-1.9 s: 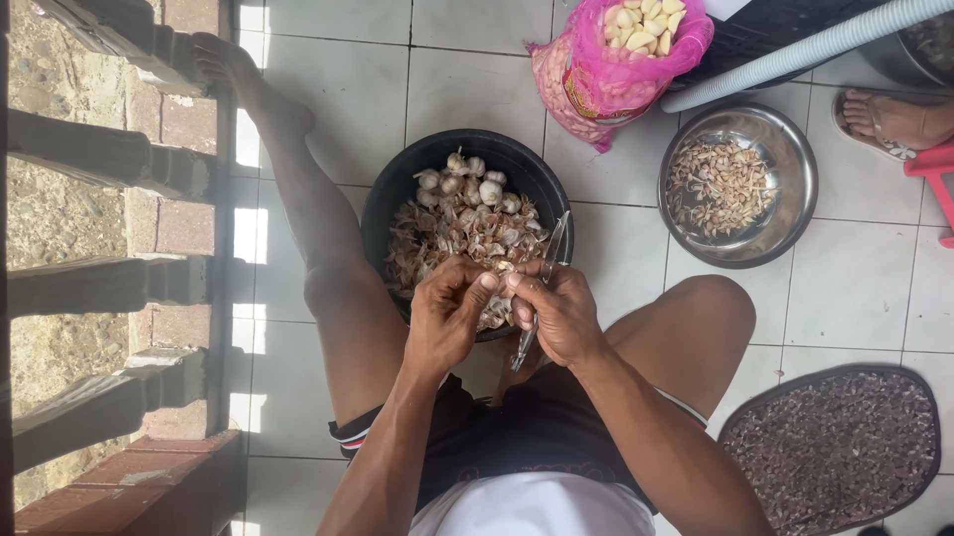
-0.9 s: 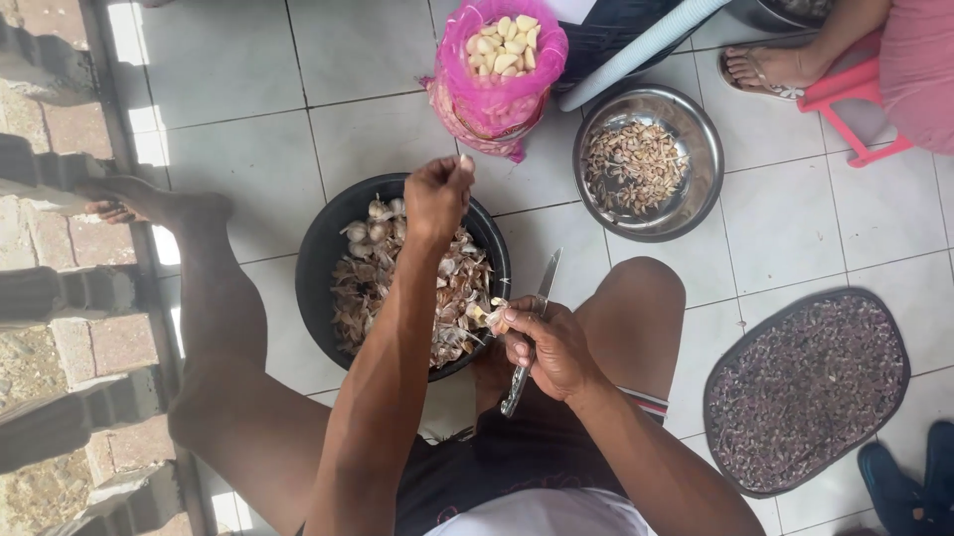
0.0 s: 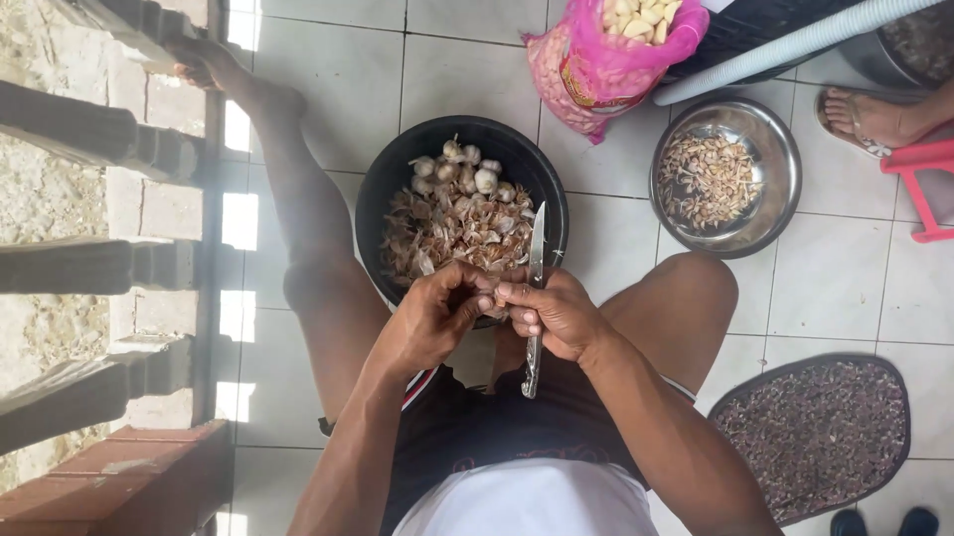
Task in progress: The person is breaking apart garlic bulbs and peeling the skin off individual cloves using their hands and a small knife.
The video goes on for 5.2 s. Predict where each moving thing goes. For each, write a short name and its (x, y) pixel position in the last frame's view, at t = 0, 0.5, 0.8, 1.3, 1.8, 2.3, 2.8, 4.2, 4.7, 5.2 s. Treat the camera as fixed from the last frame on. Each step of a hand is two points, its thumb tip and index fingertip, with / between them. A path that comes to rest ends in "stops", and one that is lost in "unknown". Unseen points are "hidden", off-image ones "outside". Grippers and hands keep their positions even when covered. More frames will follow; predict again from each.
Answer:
small steel knife: (534, 298) (524, 297) (537, 296) (540, 299) (543, 297) (546, 294) (541, 303) (642, 133) (489, 291) (512, 295)
partial garlic bulb with stem: (493, 301) (480, 295) (478, 291) (471, 301) (468, 299) (464, 302) (462, 294) (420, 284) (449, 280) (467, 280)
slender garlic clove: hidden hidden (488, 280) (496, 288) (496, 290) (502, 281) (498, 294) (607, 111) hidden hidden
left hand: (490, 306)/(489, 291) (477, 293)/(481, 288) (480, 290)/(480, 290) (491, 304)/(483, 296) (483, 286)/(476, 297) (480, 297)/(478, 292) (476, 297)/(491, 278) (437, 282)/(442, 289) (425, 261)/(424, 264) (439, 272)/(428, 284)
right hand: (496, 282)/(496, 284) (488, 279)/(490, 278) (492, 289)/(498, 279) (503, 296)/(500, 270) (501, 299)/(502, 270) (508, 291)/(507, 266) (501, 303)/(517, 274) (605, 116)/(615, 103) (453, 305)/(458, 269) (476, 288)/(474, 260)

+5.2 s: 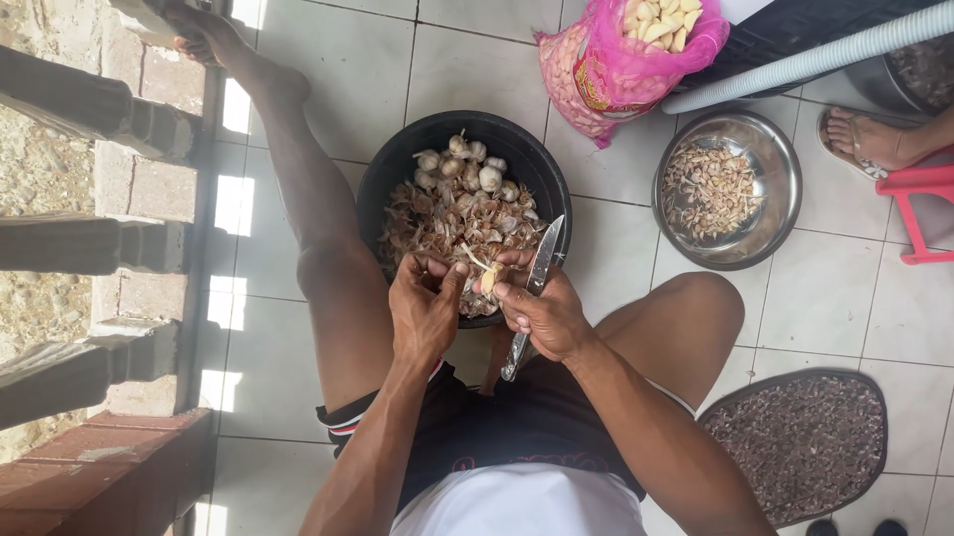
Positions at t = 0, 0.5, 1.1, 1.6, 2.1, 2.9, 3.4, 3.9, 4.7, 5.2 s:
small steel knife: (532, 296) (542, 291) (500, 297) (496, 294) (514, 304) (536, 334) (543, 324) (546, 294) stops
partial garlic bulb with stem: (487, 277) (484, 272) (485, 281) (491, 286) (493, 286) (489, 276) (496, 273) (505, 275) (514, 271) (504, 286)
left hand: (457, 266)/(444, 277) (491, 290)/(479, 262) (486, 293)/(482, 264) (502, 303)/(495, 274) (490, 298)/(491, 274) (453, 266)/(469, 238) (506, 289)/(496, 264) (489, 274)/(492, 280) (506, 278)/(505, 278) (474, 254)/(477, 263)
right hand: (497, 287)/(496, 257) (521, 278)/(506, 243) (513, 311)/(494, 259) (519, 311)/(501, 285) (523, 318)/(495, 280) (522, 276)/(507, 268) (533, 259)/(515, 242) (511, 273)/(503, 263) (530, 267)/(532, 256) (512, 284)/(519, 268)

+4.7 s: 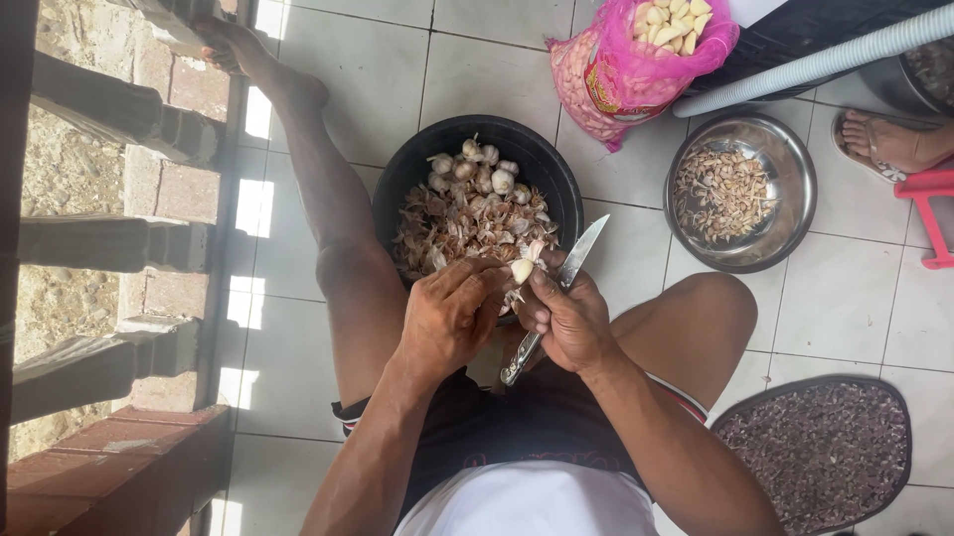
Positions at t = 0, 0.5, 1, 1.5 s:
partial garlic bulb with stem: (520, 272) (511, 288) (503, 286) (504, 283)
left hand: (511, 279)/(510, 279) (481, 256)/(483, 264) (515, 297)/(511, 274) (494, 290)/(490, 276)
right hand: (536, 269)/(538, 258) (518, 285)/(525, 270) (516, 283)/(517, 272) (513, 282)/(517, 253)

